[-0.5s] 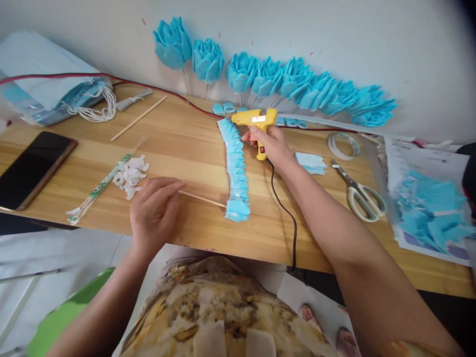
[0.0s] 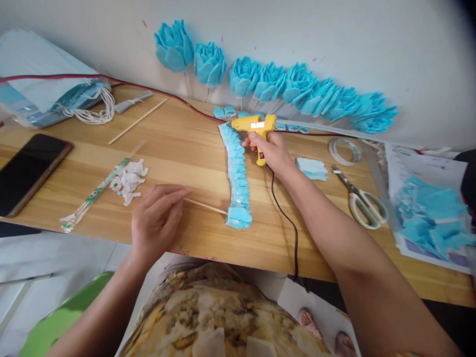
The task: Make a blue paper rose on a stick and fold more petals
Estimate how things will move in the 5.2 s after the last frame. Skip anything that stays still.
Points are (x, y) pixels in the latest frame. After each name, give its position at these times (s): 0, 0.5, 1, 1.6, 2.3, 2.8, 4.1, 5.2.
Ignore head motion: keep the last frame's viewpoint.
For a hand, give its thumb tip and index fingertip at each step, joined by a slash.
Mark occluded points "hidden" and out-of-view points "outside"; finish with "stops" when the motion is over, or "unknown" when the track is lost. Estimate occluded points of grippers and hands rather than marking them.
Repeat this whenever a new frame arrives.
yellow hot glue gun: (256, 127) (259, 125) (270, 121) (268, 127) (263, 130) (261, 131) (266, 135) (263, 136)
left hand: (179, 201)/(193, 194) (179, 201)/(192, 195) (175, 204)/(190, 200) (180, 207)/(199, 203) stops
right hand: (247, 130)/(245, 145) (249, 128)/(247, 143) (268, 124)/(257, 140) (262, 132)/(255, 147) (255, 135)/(251, 149) (254, 137)/(249, 150) (260, 141)/(252, 153) (257, 143)/(250, 154)

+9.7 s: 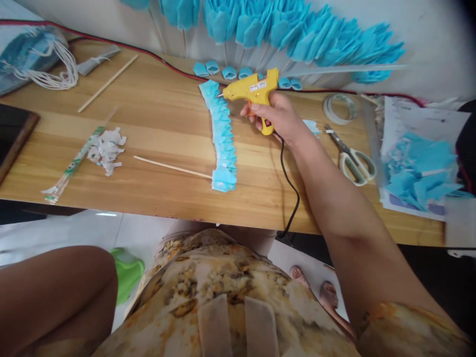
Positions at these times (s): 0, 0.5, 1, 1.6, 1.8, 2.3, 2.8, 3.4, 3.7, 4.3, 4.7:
yellow hot glue gun: (254, 92) (254, 93) (253, 92) (260, 84) (256, 84) (257, 102) (257, 103) (263, 100) (261, 105) (258, 109) (256, 112)
right hand: (245, 103)/(245, 109) (243, 104)/(245, 111) (243, 106)/(247, 111) (247, 95)/(251, 104) (245, 96)/(247, 108) (249, 116)/(247, 125) (249, 117)/(248, 126) (252, 113)/(252, 122) (252, 118)/(253, 127) (251, 123)/(252, 131) (250, 127)/(248, 134)

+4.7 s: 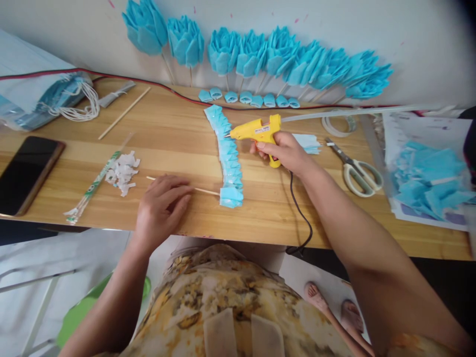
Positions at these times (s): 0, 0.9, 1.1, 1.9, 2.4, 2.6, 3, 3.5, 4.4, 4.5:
yellow hot glue gun: (260, 132) (264, 132) (263, 133) (267, 131) (267, 136) (267, 136) (265, 137) (266, 135) (271, 143) (272, 144)
right hand: (254, 145)/(253, 151) (260, 145)/(259, 152) (259, 147)/(257, 154) (261, 144)/(260, 150) (263, 150)/(262, 154) (264, 150)/(261, 154) (262, 151)/(261, 156) (262, 149)/(262, 153) (268, 155)/(263, 160) (269, 158)/(264, 163)

